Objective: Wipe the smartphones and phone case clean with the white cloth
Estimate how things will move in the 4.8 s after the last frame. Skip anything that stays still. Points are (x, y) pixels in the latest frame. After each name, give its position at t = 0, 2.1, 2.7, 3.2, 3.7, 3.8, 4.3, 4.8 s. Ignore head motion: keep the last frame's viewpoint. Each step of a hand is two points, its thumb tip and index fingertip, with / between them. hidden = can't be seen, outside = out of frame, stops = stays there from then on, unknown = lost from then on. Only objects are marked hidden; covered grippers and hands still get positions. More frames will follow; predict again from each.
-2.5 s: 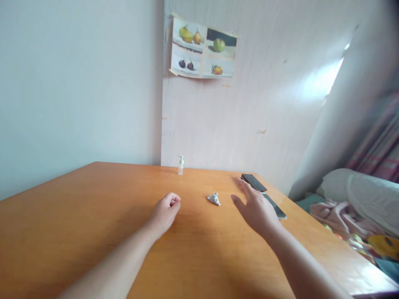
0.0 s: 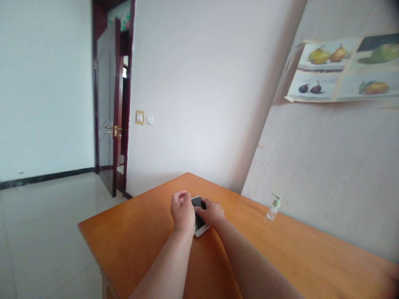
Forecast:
small black smartphone: (199, 208) (223, 211) stops
white smartphone: (199, 221) (210, 213) stops
white phone in blue case: hidden outside (244, 233) (216, 218) (200, 208) (197, 207) (191, 205) (197, 209)
large black smartphone: hidden hidden (257, 250) (188, 232) (186, 224) stops
dark gray smartphone: hidden hidden (248, 232) (219, 212) (202, 201) (199, 199) stops
glossy black smartphone: hidden outside (252, 231) (191, 202) (207, 198) (209, 197) (213, 197) (213, 197)
left hand: (187, 194)/(186, 193) (254, 244)/(246, 248) (210, 199)/(209, 201) (174, 192)/(174, 192) (174, 193)/(175, 193) (174, 193)/(175, 194) (169, 194)/(173, 194) (185, 193)/(182, 192)
right hand: (196, 209)/(202, 202) outside (252, 244)/(254, 220) (190, 218)/(198, 199) unknown

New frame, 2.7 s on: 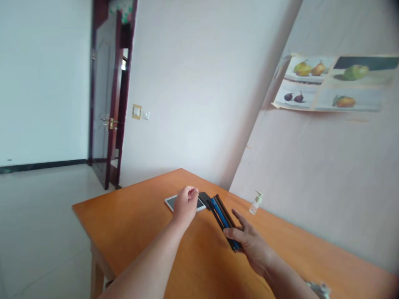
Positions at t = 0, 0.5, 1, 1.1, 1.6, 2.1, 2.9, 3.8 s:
white phone in blue case: (223, 221) (202, 209) (188, 201) (186, 200) (179, 196) (184, 200) (181, 193) (181, 193)
large black smartphone: (219, 221) (170, 212) (169, 205) (169, 205) (169, 205) (169, 205) (169, 205) (174, 202)
dark gray smartphone: (227, 220) (203, 204) (190, 194) (187, 192) stops
glossy black smartphone: (229, 219) (180, 194) (196, 192) (198, 191) (202, 191) stops
left hand: (196, 191)/(195, 192) (164, 183)/(164, 184) (164, 184)/(166, 185) (164, 184)/(166, 185) (159, 185)/(163, 186) (174, 185)/(173, 185) (192, 208)/(191, 203) (193, 204)/(186, 199)
right hand: (227, 229)/(233, 211) (177, 208)/(187, 192) unknown

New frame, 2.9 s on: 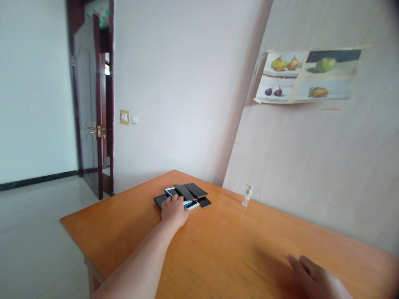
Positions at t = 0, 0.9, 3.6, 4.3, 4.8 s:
white phone in blue case: (173, 194) (174, 195) (139, 207) stops
large black smartphone: (160, 201) (165, 205) (158, 219) (167, 214) (168, 208)
left hand: (186, 208)/(184, 203) (187, 204)/(180, 200) (147, 240)/(162, 227) (173, 207)/(167, 204) (176, 194)/(168, 190)

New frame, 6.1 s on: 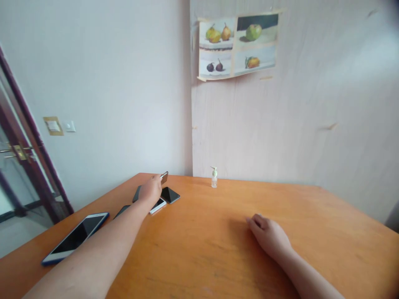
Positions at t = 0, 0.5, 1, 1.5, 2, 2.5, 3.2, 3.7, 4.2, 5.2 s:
glossy black smartphone: (161, 179) (192, 180) (235, 213) (254, 244) (249, 249) (244, 247) (234, 236) (229, 233) (232, 235) (232, 238)
translucent brown phone case: hidden (193, 181) (237, 214) hidden hidden hidden hidden hidden hidden hidden
crumpled white cloth: hidden (257, 222) (259, 220) (276, 214) (284, 227) stops
left hand: (161, 180)/(162, 179) (185, 177)/(186, 173) (231, 213)/(233, 204) (261, 272)/(268, 270) (251, 251)/(246, 247) (238, 236)/(232, 230) (222, 205)/(225, 201) (223, 207)/(228, 207) (222, 208)/(227, 215) (220, 206)/(226, 217)
right hand: (249, 219)/(255, 231) (256, 211)/(256, 222) (258, 216)/(258, 219) (271, 214)/(268, 211) (253, 224)/(253, 229) (246, 229)/(253, 236) (245, 216)/(239, 213) (250, 211)/(243, 223) (248, 215)/(247, 233) (247, 220)/(246, 233)

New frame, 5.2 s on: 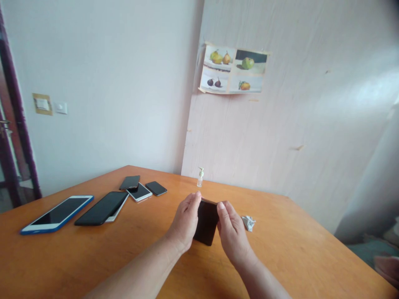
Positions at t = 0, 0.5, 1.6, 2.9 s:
left hand: (201, 194)/(204, 205) (202, 195)/(205, 206) (215, 204)/(209, 203) (216, 205)/(208, 203)
right hand: (220, 206)/(218, 219) (222, 205)/(221, 218) (224, 212)/(219, 203) (223, 214)/(216, 209)

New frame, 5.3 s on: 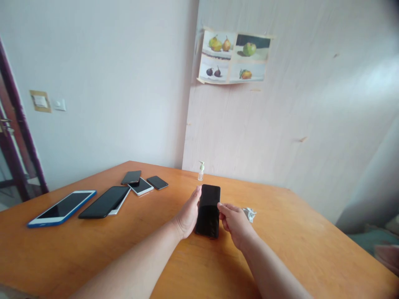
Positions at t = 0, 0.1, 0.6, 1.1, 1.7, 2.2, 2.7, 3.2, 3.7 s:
glossy black smartphone: (209, 211) (209, 210) (217, 204) (220, 204) (215, 212) (215, 216) (212, 216) (208, 217) (210, 215)
translucent brown phone case: (206, 233) (201, 224) (206, 210) (192, 202) (175, 203) (175, 203) (175, 203) (168, 199) (168, 198)
left hand: (198, 188)/(209, 184) (199, 188)/(212, 185) (207, 194)/(219, 201) (189, 201)/(190, 199) (206, 205)/(203, 202) (224, 232)/(213, 210) (223, 236)/(215, 210) (203, 208)/(193, 202) (217, 235)/(210, 203)
right hand: (218, 203)/(221, 213) (219, 202)/(224, 214) (227, 197)/(232, 208) (230, 197)/(236, 208) (223, 203)/(228, 213) (220, 208)/(226, 217) (220, 214)/(221, 217) (255, 197)/(254, 198) (246, 212)/(246, 214)

